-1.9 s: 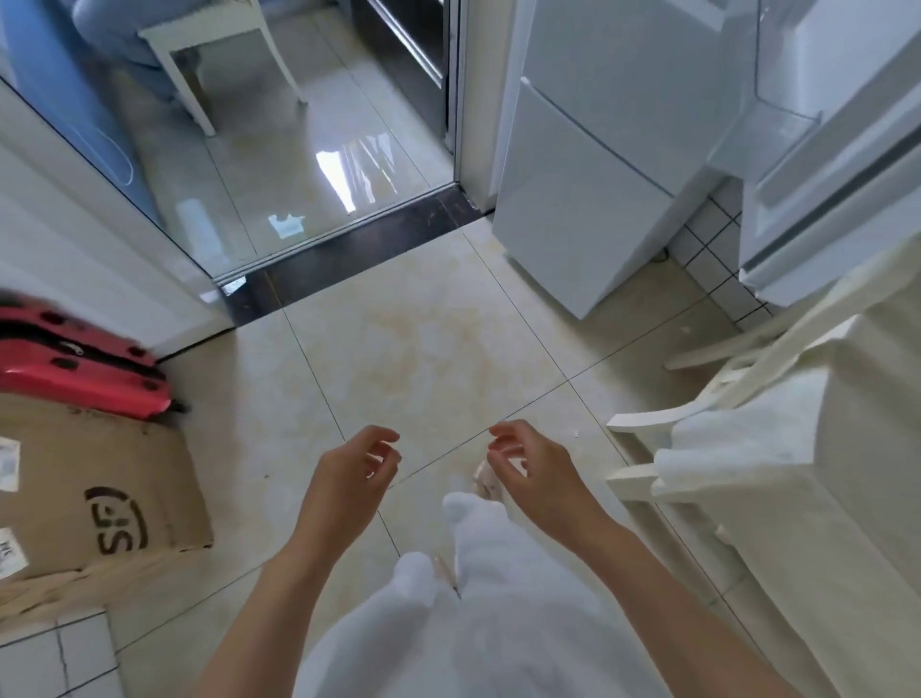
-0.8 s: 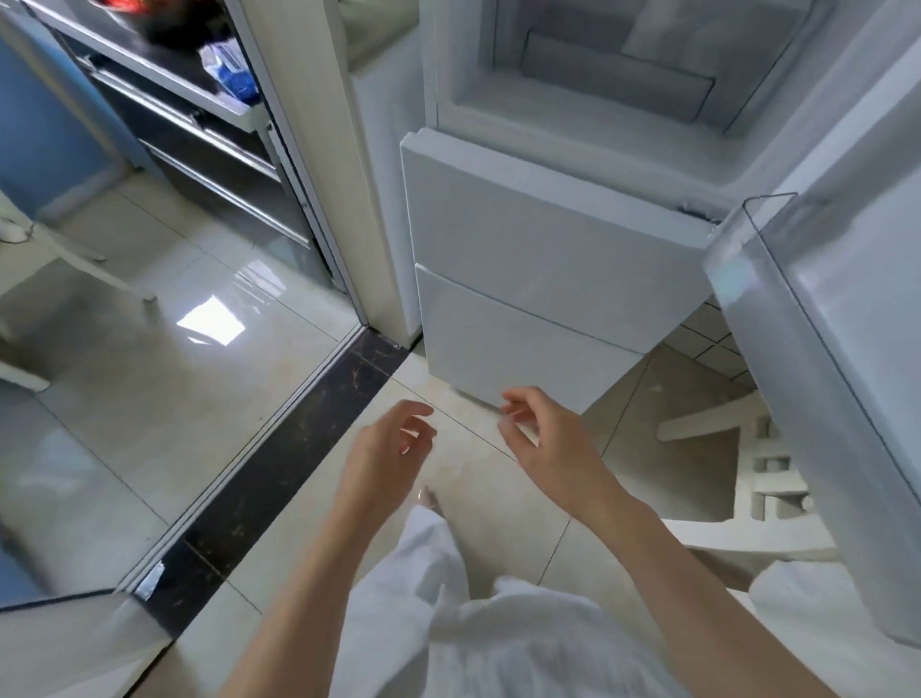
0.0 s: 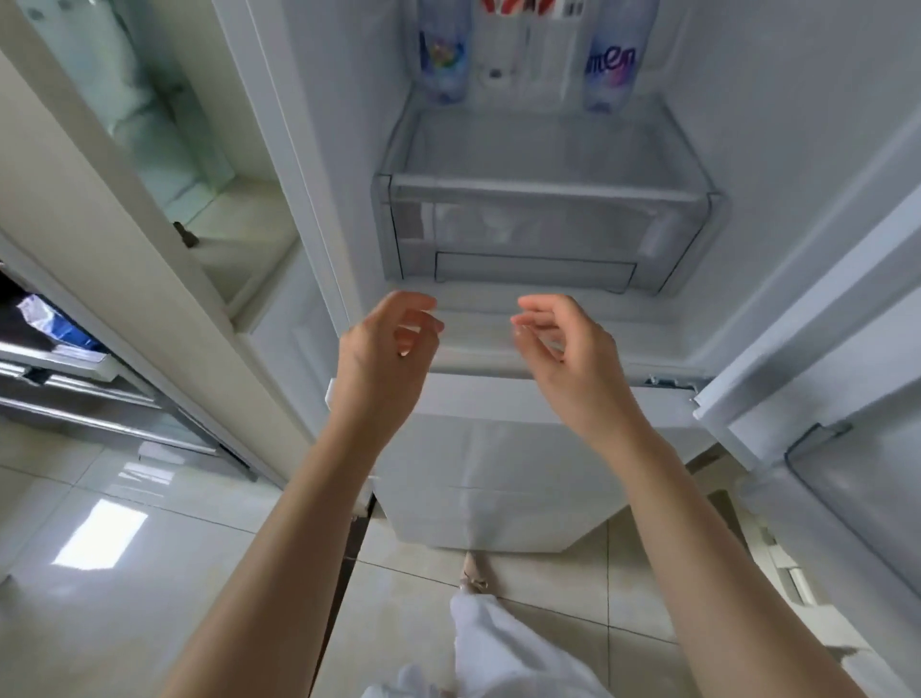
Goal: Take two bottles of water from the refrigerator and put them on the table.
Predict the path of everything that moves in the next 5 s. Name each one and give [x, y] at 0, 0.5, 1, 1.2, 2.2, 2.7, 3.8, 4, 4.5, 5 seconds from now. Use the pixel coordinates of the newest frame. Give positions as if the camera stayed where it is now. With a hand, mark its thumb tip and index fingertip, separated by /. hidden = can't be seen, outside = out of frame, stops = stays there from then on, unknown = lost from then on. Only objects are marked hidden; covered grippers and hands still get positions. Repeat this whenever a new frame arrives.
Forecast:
blue-capped water bottle with colorful label: [445, 36] [445, 36] [445, 36] [443, 23] [442, 61] [488, 87] [582, 609] outside outside outside
blue-capped water bottle with purple lettering: [617, 50] [617, 50] [617, 50] [635, 27] [633, 71] [608, 77] outside outside outside outside
left hand: [427, 327]/[439, 307] [463, 106]/[460, 81] [474, 52]/[440, 22] [474, 43]/[440, 20] [482, 52]/[452, 37] [526, 97]/[480, 38] outside/[572, 620] outside outside outside
right hand: [517, 324]/[520, 303] [535, 92]/[545, 76] [570, 36]/[597, 26] [587, 42]/[648, 5] [594, 52]/[646, 36] [562, 83]/[624, 21] outside outside unknown

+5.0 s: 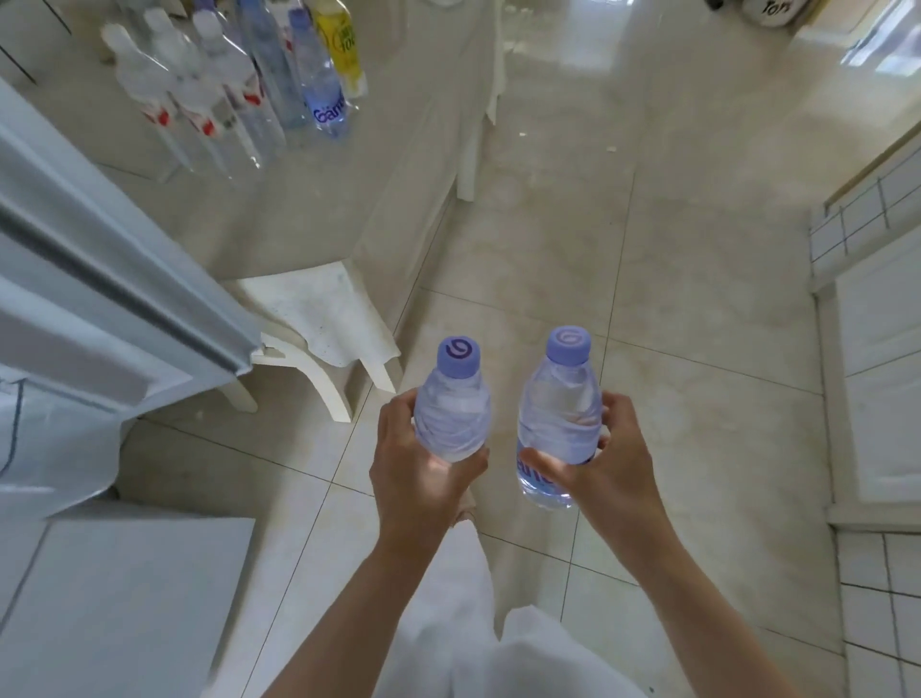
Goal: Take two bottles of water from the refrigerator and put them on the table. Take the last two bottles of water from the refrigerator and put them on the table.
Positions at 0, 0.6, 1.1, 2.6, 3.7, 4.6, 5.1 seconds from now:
blue-capped water bottle with colorful label: [452, 410] [440, 216] [404, 142] [264, 145] [260, 135] [260, 135] hidden
blue-capped water bottle with purple lettering: [558, 417] [523, 185] [485, 84] [276, 93] [284, 103] [284, 103] hidden
left hand: [491, 449]/[435, 401] [465, 252]/[423, 218] [437, 166]/[399, 148] [284, 138]/[255, 144] [297, 149]/[250, 146] [515, 255]/[504, 247] [650, 435]/[636, 446]
right hand: [520, 457]/[575, 398] [496, 219]/[538, 181] [478, 120]/[493, 83] [277, 116]/[275, 97] [324, 125]/[307, 104] [482, 223]/[464, 233] [598, 406]/[584, 424]

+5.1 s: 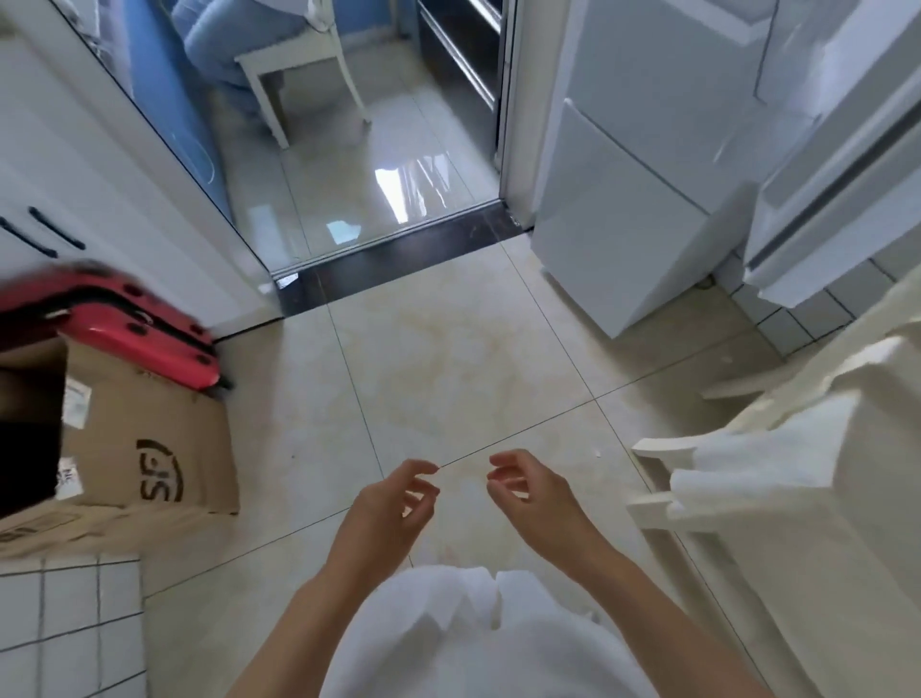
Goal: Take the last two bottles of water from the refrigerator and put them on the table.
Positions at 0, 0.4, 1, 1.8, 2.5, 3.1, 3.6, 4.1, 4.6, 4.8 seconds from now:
left hand: [432, 497]/[439, 473] [386, 389]/[393, 373] [446, 190]/[454, 179] [517, 6]/[527, 1] outside outside outside outside outside outside
right hand: [492, 477]/[489, 459] [442, 369]/[442, 358] [481, 148]/[482, 146] outside outside outside outside outside outside outside

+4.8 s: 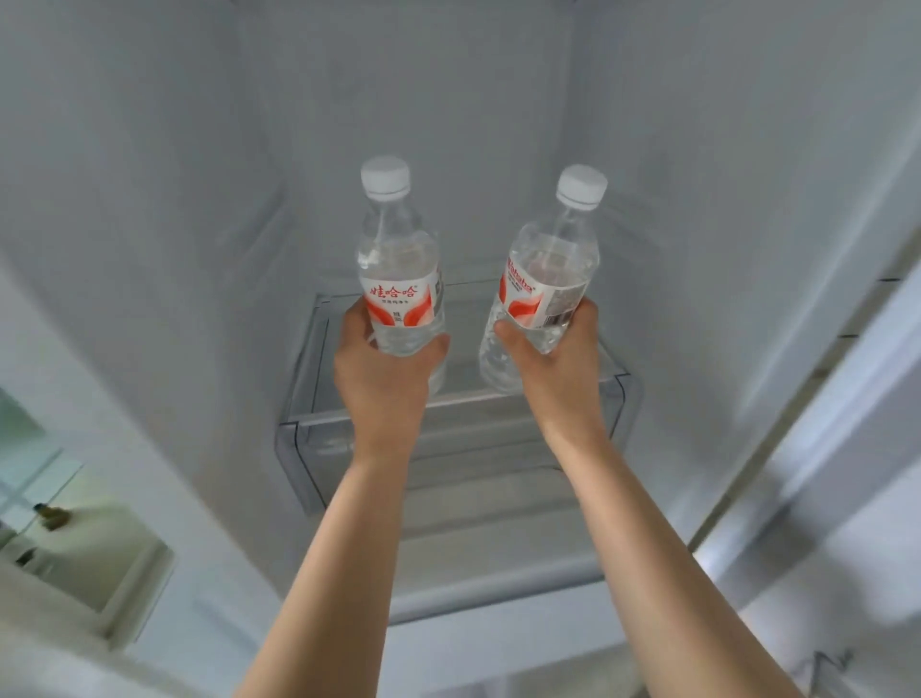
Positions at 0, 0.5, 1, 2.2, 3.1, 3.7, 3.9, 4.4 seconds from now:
white-capped water bottle with red label: [400, 285] [402, 413] outside hidden hidden hidden hidden outside
white-capped water bottle with red label: [544, 284] [582, 445] outside hidden hidden hidden hidden hidden
left hand: [446, 332]/[391, 299] [466, 488]/[395, 434] outside unknown
right hand: [500, 321]/[544, 295] [514, 504]/[588, 448] outside unknown

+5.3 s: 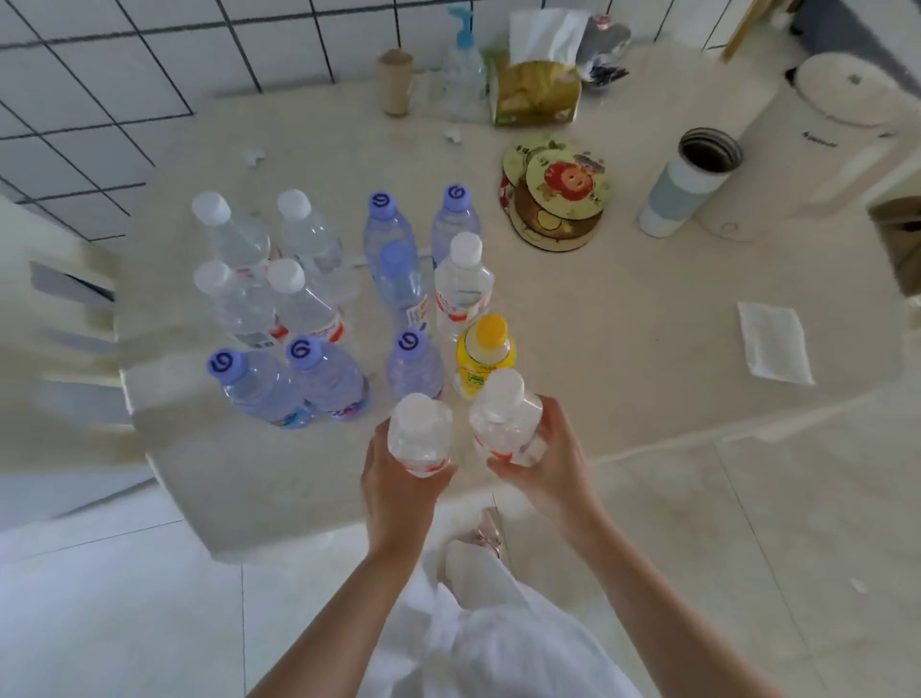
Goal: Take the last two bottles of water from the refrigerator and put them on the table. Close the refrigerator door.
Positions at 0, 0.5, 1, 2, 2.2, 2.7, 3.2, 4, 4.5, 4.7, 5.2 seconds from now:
white-capped water bottle with red label: [507, 417] [504, 419] [504, 420] [486, 465] [486, 465] [486, 465] hidden hidden hidden hidden hidden
left hand: [457, 466]/[407, 421] [467, 458]/[405, 426] [468, 459]/[403, 428] outside outside outside outside outside outside outside outside
right hand: [490, 464]/[516, 412] [491, 463]/[504, 398] [484, 464]/[506, 406] outside outside outside outside unknown

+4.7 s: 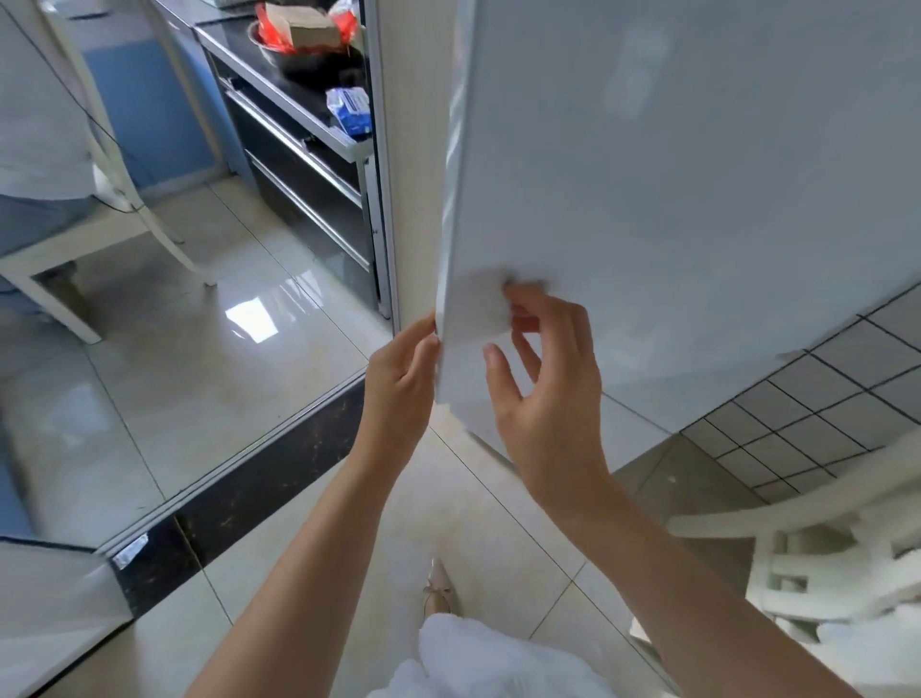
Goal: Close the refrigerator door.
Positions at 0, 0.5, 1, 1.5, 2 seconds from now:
white upper refrigerator door: [662, 194] [632, 103] [650, 66] [676, 72] [669, 84]
left hand: [433, 341]/[468, 312] [451, 197]/[459, 182] [481, 140]/[486, 131] [506, 142]/[511, 117] [512, 148]/[511, 121]
right hand: [490, 341]/[515, 290] [492, 194]/[474, 168] [533, 145]/[514, 139] [553, 129]/[534, 124] [550, 121]/[535, 120]

